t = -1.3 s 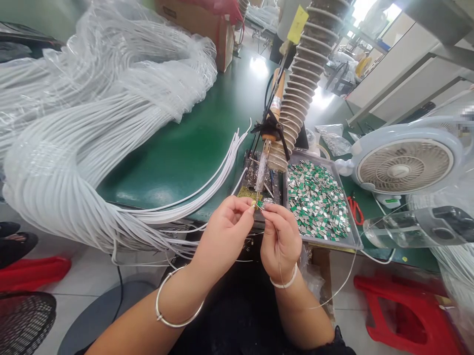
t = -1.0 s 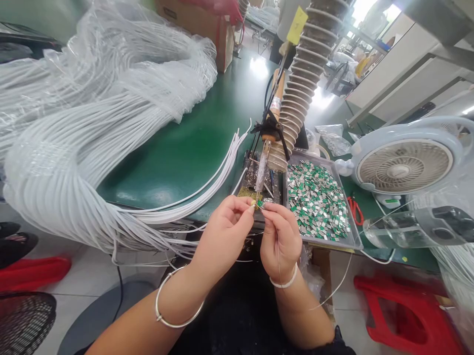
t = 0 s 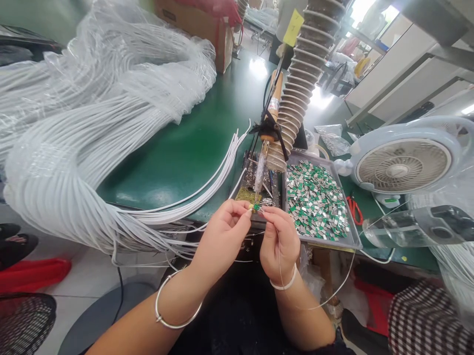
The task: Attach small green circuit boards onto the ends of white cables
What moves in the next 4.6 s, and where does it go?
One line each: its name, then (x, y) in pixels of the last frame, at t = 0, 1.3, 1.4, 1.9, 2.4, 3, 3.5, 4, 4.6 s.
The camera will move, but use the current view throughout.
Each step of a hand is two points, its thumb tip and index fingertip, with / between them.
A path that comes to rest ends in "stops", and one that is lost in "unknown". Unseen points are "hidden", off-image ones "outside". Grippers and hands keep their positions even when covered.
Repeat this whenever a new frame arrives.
bunch of white cables: (214, 183) (214, 183) (214, 183) (214, 183) (214, 183) (214, 183) (214, 181) (210, 192) (178, 188)
small green circuit board: (256, 208) (255, 205) (255, 204) (255, 200) (254, 198) (250, 224) (259, 234) hidden hidden
thin solder wire: (333, 295) (336, 290) (333, 287) (337, 291) (335, 284) (349, 304) (382, 285) (296, 277) (294, 288)
single white cable: (157, 265) (157, 264) (157, 264) (157, 264) (157, 264) (154, 268) (230, 241) hidden hidden
left hand: (251, 211)/(247, 218) (253, 210)/(251, 217) (253, 209)/(251, 215) (253, 208)/(250, 213) (252, 208)/(250, 213) (249, 231)/(251, 238) (209, 194)/(211, 186) (202, 206)/(206, 209) (193, 194)/(194, 200)
right hand: (269, 225)/(261, 216) (268, 223)/(259, 216) (267, 222)/(259, 214) (268, 219)/(260, 210) (267, 218)/(258, 211) (263, 241)/(252, 236) (277, 260)/(267, 256) (284, 259)/(276, 259) (278, 264)/(270, 263)

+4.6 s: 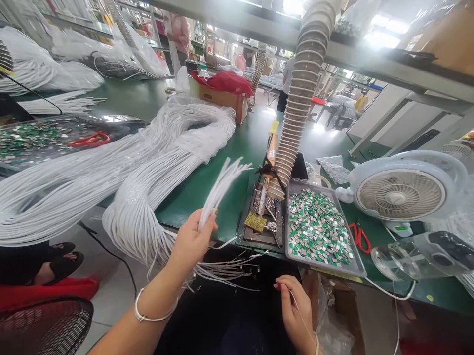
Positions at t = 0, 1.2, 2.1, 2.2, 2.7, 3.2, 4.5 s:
bunch of white cables: (207, 211) (282, 306) (252, 253) (250, 251) (249, 251) (254, 256) (243, 253)
thin solder wire: (300, 314) outside (356, 294) (362, 303) (361, 309) (352, 328) outside
left hand: (215, 216)/(215, 222) (276, 300)/(280, 312) (261, 267)/(257, 276) (259, 263)/(258, 273) (255, 260)/(255, 272) (259, 264)/(261, 278) (258, 259)/(261, 256)
right hand: (284, 287)/(277, 286) (305, 295)/(294, 289) (297, 259)/(290, 264) (299, 258)/(291, 267) (297, 257)/(289, 265) (268, 260)/(266, 259) (246, 281)/(242, 284)

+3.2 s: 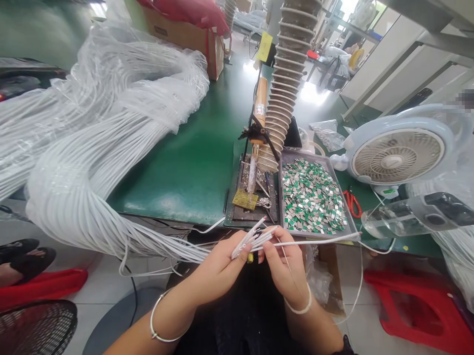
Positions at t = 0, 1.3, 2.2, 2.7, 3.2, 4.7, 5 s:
bunch of white cables: (246, 245) (232, 242) (225, 229) (226, 224) (234, 221) (234, 217) (235, 215)
small green circuit board: hidden hidden hidden (294, 207) (261, 218) (256, 213) (255, 211)
thin solder wire: (355, 302) (350, 319) (378, 324) (360, 302) (332, 312) (322, 279) (333, 282)
left hand: (252, 246)/(255, 259) (251, 242)/(253, 237) (245, 225)/(246, 230) (246, 219)/(248, 226) (254, 219)/(253, 225) (248, 214)/(250, 216) (248, 212)/(250, 215)
right hand: (262, 241)/(260, 240) (239, 262)/(234, 266) (300, 217)/(296, 216) (301, 212)/(293, 208) (268, 222)/(266, 220) (273, 228)/(269, 212) (268, 227)/(262, 217)

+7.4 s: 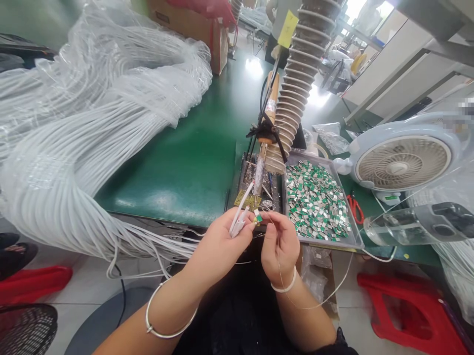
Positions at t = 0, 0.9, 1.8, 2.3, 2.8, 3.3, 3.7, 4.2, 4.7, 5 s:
bunch of white cables: (238, 223) (236, 212) (231, 219) (231, 214) (230, 214) (232, 223) (217, 231) (224, 229) (230, 227) (228, 226)
small green circuit board: (258, 218) (255, 206) (256, 210) (257, 210) (257, 209) (257, 215) (270, 236) (287, 280) stops
thin solder wire: (335, 290) (338, 286) (338, 285) (337, 283) (336, 282) (339, 287) (364, 297) (385, 314) (366, 308) (357, 310)
single white cable: hidden hidden hidden hidden hidden hidden (253, 245) (256, 274) stops
left hand: (254, 223)/(252, 227) (250, 210)/(245, 220) (251, 214)/(249, 222) (251, 210)/(248, 220) (251, 209)/(249, 219) (252, 216)/(250, 225) (239, 223)/(241, 239) (241, 234)/(242, 232) (245, 230)/(243, 227) (247, 224)/(247, 228)
right hand: (270, 227)/(266, 214) (268, 223)/(260, 216) (271, 225)/(262, 219) (267, 221)/(260, 216) (267, 219)/(258, 212) (268, 229)/(259, 224) (284, 247)/(274, 240) (300, 208)/(294, 206) (295, 208)/(290, 204) (295, 211)/(289, 209)

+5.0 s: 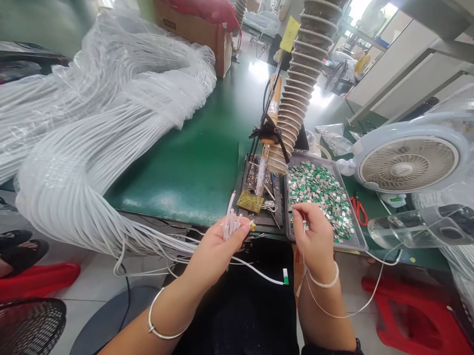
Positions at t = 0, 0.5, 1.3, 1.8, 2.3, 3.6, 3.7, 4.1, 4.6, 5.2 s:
bunch of white cables: (231, 226) (238, 226) (236, 224) (236, 221) (239, 215) (239, 210) (239, 211) (238, 212) (239, 210) (241, 217)
small green circuit board: (292, 208) (261, 224) (258, 221) (258, 219) (260, 213) (261, 208) (261, 209) (260, 210) (261, 208) (261, 220)
thin solder wire: (359, 312) (340, 314) (338, 306) (332, 301) (349, 292) (339, 280) (338, 280) (338, 279) (338, 278) (348, 304)
left hand: (249, 224)/(249, 227) (255, 223)/(256, 227) (252, 222)/(254, 223) (251, 220)/(252, 220) (254, 213)/(256, 217) (254, 209)/(254, 211) (254, 210)/(254, 213) (254, 210)/(254, 213) (253, 208)/(255, 212) (256, 220)/(256, 222)
right hand: (297, 212)/(292, 210) (269, 229)/(265, 224) (280, 241)/(269, 218) (262, 253)/(250, 244) (275, 232)/(268, 226) (270, 227)/(262, 220) (270, 228)/(262, 220) (270, 228)/(261, 220) (269, 225)/(261, 217) (271, 224)/(262, 217)

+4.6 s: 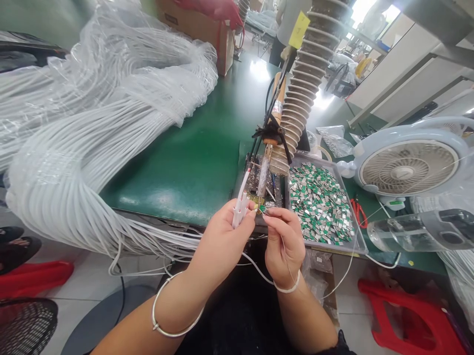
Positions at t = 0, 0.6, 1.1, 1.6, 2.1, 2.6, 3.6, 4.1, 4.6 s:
bunch of white cables: (240, 211) (241, 218) (239, 220) (238, 213) (237, 210) (237, 209) (236, 236) (234, 241) (233, 231)
small green circuit board: (262, 209) (262, 221) (260, 218) (258, 209) (258, 207) (258, 205) hidden hidden hidden
thin solder wire: (341, 283) (350, 309) (338, 290) (340, 284) (343, 289) (341, 282) (352, 301) (352, 288) (338, 262)
left hand: (254, 209)/(255, 213) (256, 221)/(256, 223) (256, 222)/(256, 227) (255, 214)/(253, 219) (255, 211)/(254, 215) (255, 209)/(254, 214) (254, 230)/(253, 241) (255, 234)/(255, 247) (251, 227)/(246, 250)
right hand: (270, 227)/(262, 219) (272, 225)/(263, 218) (273, 230)/(270, 214) (272, 228)/(266, 222) (271, 224)/(265, 219) (271, 223)/(263, 218) (265, 244)/(259, 242) (283, 259)/(270, 251) (316, 208)/(313, 207)

